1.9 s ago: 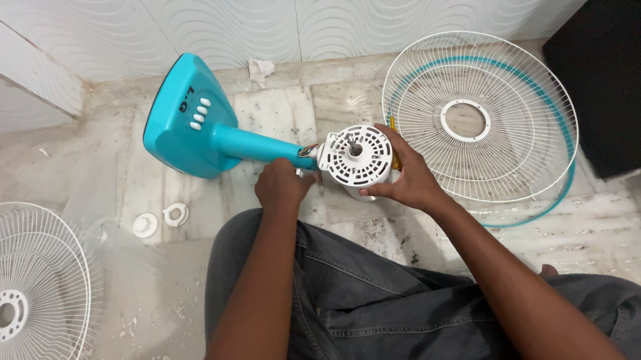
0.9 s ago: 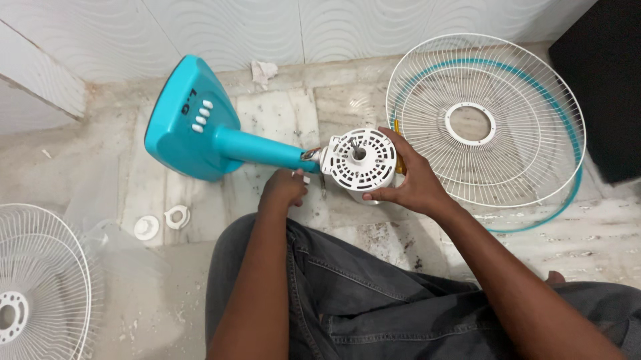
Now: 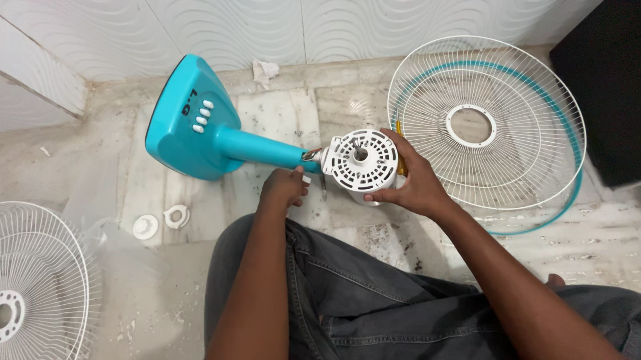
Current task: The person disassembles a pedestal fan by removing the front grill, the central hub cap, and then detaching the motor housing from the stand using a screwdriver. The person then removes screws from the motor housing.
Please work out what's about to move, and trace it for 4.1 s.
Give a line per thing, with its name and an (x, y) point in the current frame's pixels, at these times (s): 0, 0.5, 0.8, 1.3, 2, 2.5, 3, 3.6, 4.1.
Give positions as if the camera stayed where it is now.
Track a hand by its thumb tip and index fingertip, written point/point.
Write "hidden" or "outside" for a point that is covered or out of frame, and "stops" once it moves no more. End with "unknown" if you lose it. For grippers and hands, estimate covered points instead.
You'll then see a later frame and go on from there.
left hand: (303, 165)/(307, 186) (291, 174)/(287, 177) (312, 171)/(304, 179) (302, 175)/(294, 180) (307, 175)/(310, 180) (290, 171)/(287, 172) (312, 175)/(296, 183) (300, 173)/(290, 176) (302, 179)/(293, 185)

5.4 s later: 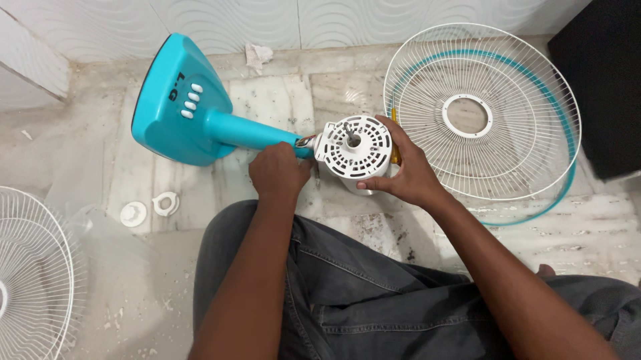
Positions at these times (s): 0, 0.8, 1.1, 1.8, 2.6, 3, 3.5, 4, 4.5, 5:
teal fan stand: (205, 121) (208, 121) (205, 119) (204, 119) (205, 120) (206, 116) (200, 111) (195, 112) (202, 123) (207, 163)
white fan motor housing: (356, 151) (356, 153) (355, 151) (354, 151) (356, 151) (357, 149) (352, 150) (350, 151) (357, 155) (391, 158)
thumb screw with white knob: hidden (295, 169) (292, 164) (291, 166) (287, 165) (274, 145) (277, 98) (275, 104) stops
left hand: (311, 164)/(291, 162) (294, 178)/(282, 167) (301, 172)/(285, 166) (297, 171)/(284, 166) (300, 170)/(285, 179) (288, 148)/(268, 141) (282, 106)/(269, 93) (268, 101)/(265, 91) (287, 169)/(303, 145) (299, 185)/(310, 150)
right hand: (358, 192)/(377, 117) (358, 193)/(376, 118) (358, 192)/(377, 117) (357, 193)/(377, 117) (358, 193)/(377, 117) (359, 192)/(378, 117) (354, 192)/(373, 117) (352, 194)/(370, 119) (356, 185)/(370, 131) (403, 156)/(402, 131)

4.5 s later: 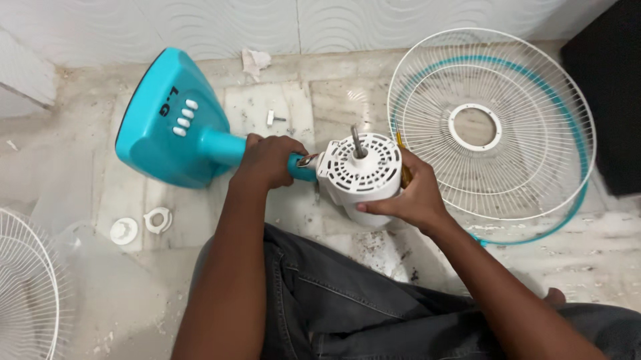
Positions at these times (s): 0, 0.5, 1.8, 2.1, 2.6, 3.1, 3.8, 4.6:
teal fan stand: (200, 140) (204, 183) (202, 191) (202, 192) (200, 192) (205, 186) (205, 186) (200, 181)
white fan motor housing: (362, 175) (398, 177) (382, 179) (378, 175) (381, 202) (377, 201) (358, 216) (358, 216)
yellow-handled screwdriver: (405, 168) hidden (424, 165) (421, 162) (416, 158) (409, 173) (353, 178) (341, 191)
left hand: (288, 187)/(305, 161) (300, 205)/(312, 168) (308, 216)/(315, 177) (307, 212)/(315, 176) (304, 224)/(318, 176) (304, 225)/(309, 187) (300, 226)/(308, 189) (297, 226)/(316, 187)
right hand: (360, 207)/(375, 149) (411, 177)/(409, 149) (396, 206)/(392, 150) (392, 198)/(399, 136) (382, 185)/(392, 160) (381, 171)/(391, 160) (340, 178)/(334, 177) (332, 201)/(337, 186)

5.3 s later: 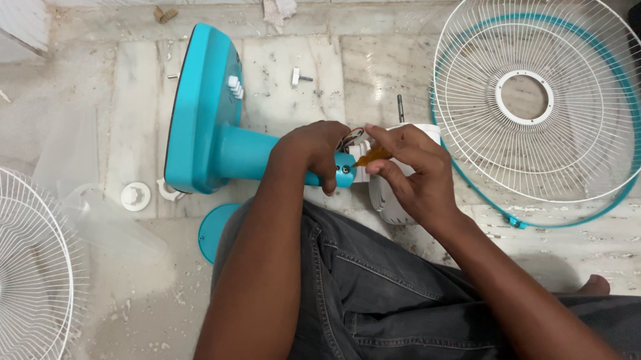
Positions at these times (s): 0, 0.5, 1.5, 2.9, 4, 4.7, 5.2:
right hand: (365, 167)/(368, 126) (369, 163)/(368, 148) (375, 161)/(374, 141) (369, 168)/(367, 141) (367, 162)/(364, 139) (374, 154)/(367, 127) (373, 159)/(367, 136)

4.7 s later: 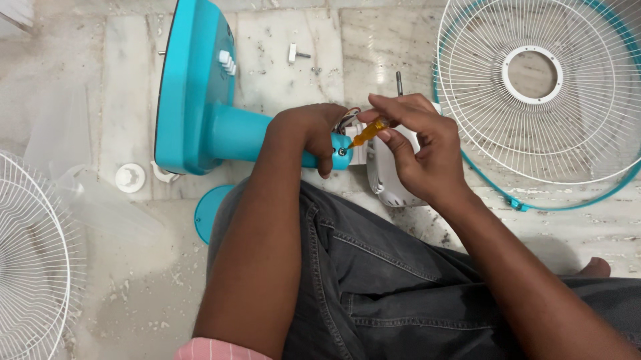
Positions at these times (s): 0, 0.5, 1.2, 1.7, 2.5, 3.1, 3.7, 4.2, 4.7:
left hand: (324, 175)/(344, 131) (323, 175)/(345, 134) (322, 177)/(343, 137) (321, 176)/(327, 143) (320, 177)/(330, 141) stops
right hand: (376, 134)/(369, 104) (375, 138)/(368, 113) (372, 138)/(368, 110) (365, 143)/(364, 111) (365, 145)/(364, 115) (368, 140)/(367, 117) (366, 150)/(364, 113) (365, 150)/(364, 120) (370, 139)/(357, 116)

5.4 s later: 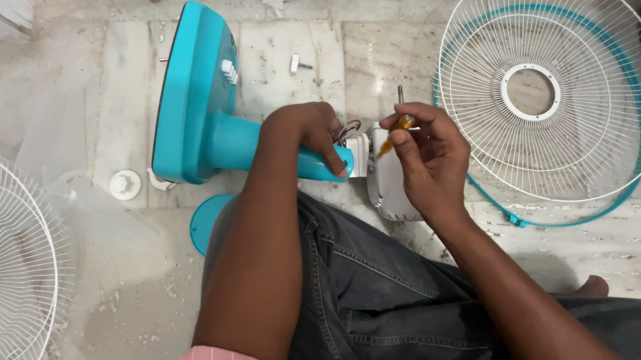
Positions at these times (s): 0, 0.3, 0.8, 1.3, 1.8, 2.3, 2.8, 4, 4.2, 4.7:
teal fan stand: (211, 129) (214, 129) (211, 125) (215, 129) (220, 138) (220, 139) (220, 138) (226, 141) stops
yellow-handled screwdriver: (394, 138) (386, 138) (390, 133) (390, 137) (389, 150) (375, 157) hidden (386, 152) (403, 138) (365, 54)
long metal bolt: (345, 164) (345, 164) (345, 164) (345, 164) (345, 164) (351, 172) (350, 169) (357, 146) (364, 129) (335, 51)
left hand: (338, 175)/(327, 152) (350, 125)/(329, 134) (346, 122)/(331, 132) (362, 123)/(340, 141) (359, 135)/(342, 144) (363, 136)/(348, 146) (355, 136)/(353, 150) (337, 134)/(334, 128) (323, 93)/(317, 95) (299, 63)/(302, 62)
right hand: (393, 131)/(400, 106) (386, 136)/(409, 122) (392, 127)/(415, 113) (391, 127)/(410, 113) (365, 151)/(369, 130) (358, 178)/(358, 152) (352, 179)/(355, 162) (362, 154)/(365, 148) (375, 141)/(375, 131) (350, 65)/(354, 60)

